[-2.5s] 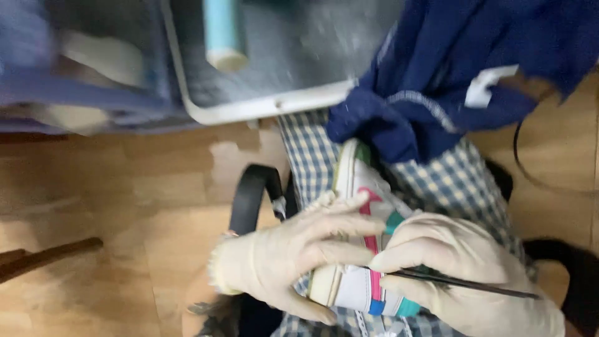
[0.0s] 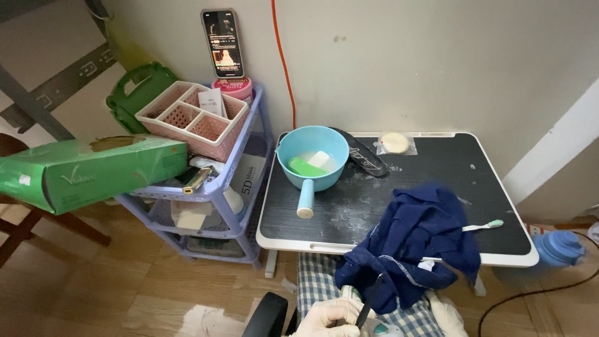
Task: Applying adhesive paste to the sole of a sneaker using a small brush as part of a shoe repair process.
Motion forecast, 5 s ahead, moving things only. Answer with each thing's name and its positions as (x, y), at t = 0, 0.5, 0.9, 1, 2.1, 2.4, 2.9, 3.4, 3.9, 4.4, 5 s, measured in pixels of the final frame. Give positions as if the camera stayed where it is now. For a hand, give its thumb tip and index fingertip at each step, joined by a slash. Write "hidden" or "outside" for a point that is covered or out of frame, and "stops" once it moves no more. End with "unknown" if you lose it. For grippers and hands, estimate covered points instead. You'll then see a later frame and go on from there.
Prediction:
white sneaker with pink swoosh: (367, 320) (368, 322) (368, 323) (368, 323) (367, 318) (367, 314) stops
black tweezers: hidden hidden hidden hidden (392, 324) outside (394, 332) (394, 330) (392, 336) outside outside
left hand: (360, 328)/(357, 330) (359, 329)/(357, 330) (360, 327)/(355, 330) (361, 330)/(359, 331) (346, 315)/(366, 298) (341, 312)/(366, 295) (337, 316)/(365, 295) (336, 312)/(364, 294) (336, 314)/(364, 295) (335, 313)/(365, 296) (338, 318)/(365, 297)

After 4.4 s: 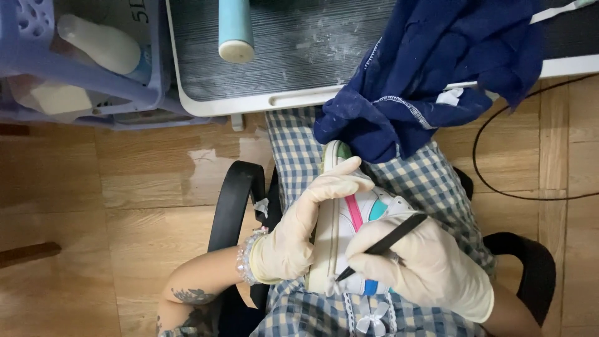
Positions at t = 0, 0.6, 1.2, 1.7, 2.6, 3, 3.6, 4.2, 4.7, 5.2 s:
white sneaker with pink swoosh: (345, 227) (350, 232) (364, 257) (346, 219) (322, 221) (285, 200) (295, 195) stops
black tweezers: (381, 246) (383, 236) (398, 192) (370, 179) (399, 193) (337, 207) (378, 208) (400, 199) (410, 194) (379, 212)
small white cotton wad: (332, 284) (334, 278) (350, 230) (330, 214) (326, 176) (283, 188) (316, 188) (336, 194) (348, 198) (316, 191)
left hand: (304, 252)/(353, 192) (308, 260)/(352, 194) (313, 312)/(343, 245) (325, 230)/(323, 209) (264, 173)/(347, 151) (239, 137)/(293, 157) (263, 125)/(290, 153) (265, 127)/(291, 154) (263, 122)/(290, 150) (256, 131)/(290, 161)
right hand: (355, 252)/(353, 252) (362, 235)/(358, 239) (380, 190)/(376, 202) (358, 181)/(354, 186) (396, 187)/(379, 172) (320, 208)/(315, 195) (353, 207)/(356, 195) (379, 193)/(380, 190) (388, 185)/(386, 183) (358, 207)/(355, 196)

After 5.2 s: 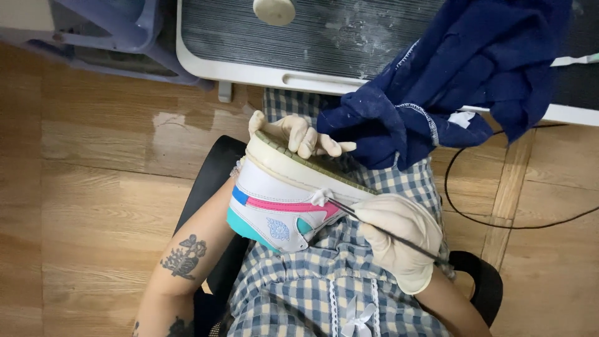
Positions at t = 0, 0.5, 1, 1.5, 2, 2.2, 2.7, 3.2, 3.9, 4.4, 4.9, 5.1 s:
white sneaker with pink swoosh: (292, 195) (294, 196) (294, 195) (294, 193) (294, 195) (292, 188) (290, 181) (289, 181) (287, 175) stops
black tweezers: (387, 232) (411, 225) (397, 247) (398, 238) (369, 235) (374, 224) (372, 158) (341, 134) (337, 137) (338, 117) stops
small white cotton wad: (321, 198) (346, 206) (329, 206) (327, 199) (319, 190) (320, 182) (307, 132) (286, 117) (283, 110) (282, 105) stops
left hand: (258, 115)/(295, 157) (256, 117)/(292, 152) (259, 112)/(295, 150) (263, 112)/(293, 149) (258, 114)/(286, 153) (273, 102)/(282, 114) (269, 111)/(291, 95) (285, 122)/(288, 117) (279, 111)/(284, 116) (276, 109)/(287, 94) (280, 119)/(290, 103) (279, 112)/(289, 105)
right hand: (368, 223)/(362, 209) (386, 214)/(382, 208) (370, 240)/(363, 226) (374, 235)/(368, 221) (362, 233)/(344, 225) (352, 220)/(351, 210) (350, 154)/(346, 141) (326, 132)/(323, 117) (318, 132)/(317, 116) (332, 117)/(325, 107) (329, 112)/(323, 108) (323, 115)/(320, 105)

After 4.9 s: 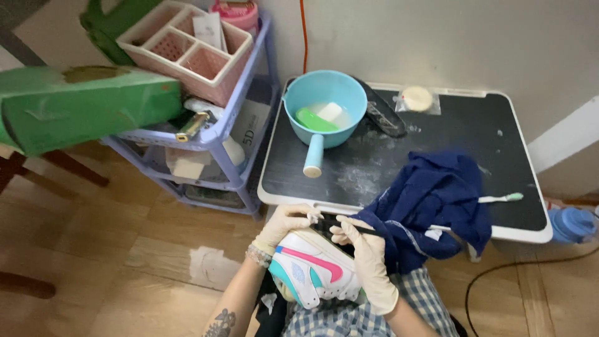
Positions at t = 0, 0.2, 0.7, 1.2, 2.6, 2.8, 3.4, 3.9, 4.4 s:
black tweezers: (351, 227) (351, 230) (350, 236) (347, 241) (365, 257) (351, 247) (364, 302) (356, 304) (353, 298)
small white cotton wad: (314, 216) (315, 217) (315, 215) (316, 216) (336, 274) (325, 265) (332, 265) (329, 271) (327, 262)
left hand: (312, 224)/(319, 215) (312, 219)/(318, 217) (312, 217)/(317, 219) (312, 217)/(318, 218) (289, 206)/(309, 213) stops
right hand: (343, 220)/(340, 220) (340, 225)/(338, 219) (337, 234)/(338, 222) (334, 237)/(336, 225) (352, 251)/(349, 260) (339, 247)/(341, 256) (348, 295)/(341, 283) (352, 302)/(339, 299) (346, 295)/(334, 289)

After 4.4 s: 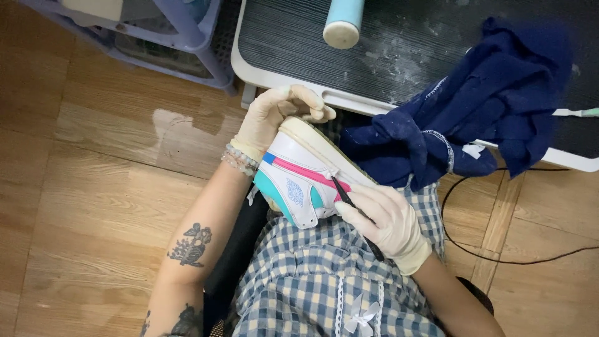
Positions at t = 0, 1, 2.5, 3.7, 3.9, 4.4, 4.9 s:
black tweezers: (358, 217) (357, 215) (379, 230) (366, 214) (362, 212) (364, 214) (368, 218)
small white cotton wad: (330, 172) (330, 173) (349, 190) (338, 178) (333, 173) (337, 176) (341, 180)
left hand: (285, 90)/(322, 103) (284, 90)/(319, 104) (281, 87)/(314, 103) (277, 83)/(308, 99) stops
right hand: (348, 212)/(337, 207) (353, 216)/(336, 207) (379, 229)/(360, 221) (365, 221)/(343, 209) (362, 216)/(340, 205) (366, 217)/(345, 207) (371, 217)/(350, 211)

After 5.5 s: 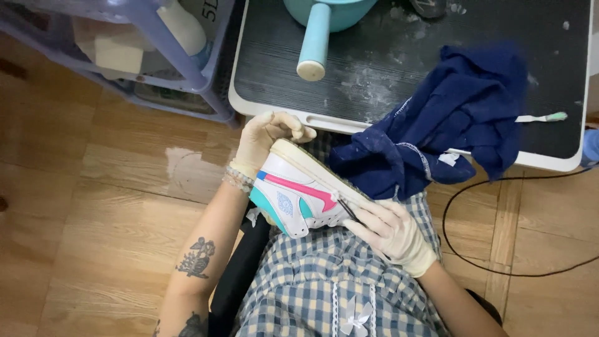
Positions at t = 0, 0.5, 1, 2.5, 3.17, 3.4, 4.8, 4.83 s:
black tweezers: (362, 227) (367, 230) (363, 227) (352, 218) (349, 217) (365, 223) (362, 218) (362, 219)
small white cotton wad: (335, 197) (341, 200) (338, 198) (326, 190) (323, 190) (339, 196) (334, 187) (333, 188)
right hand: (366, 231)/(345, 223) (370, 233)/(349, 226) (366, 234)/(347, 224) (357, 225)/(336, 217) (354, 224)/(332, 216) (369, 232)/(348, 222) (360, 227)/(342, 211) (363, 227)/(342, 212)

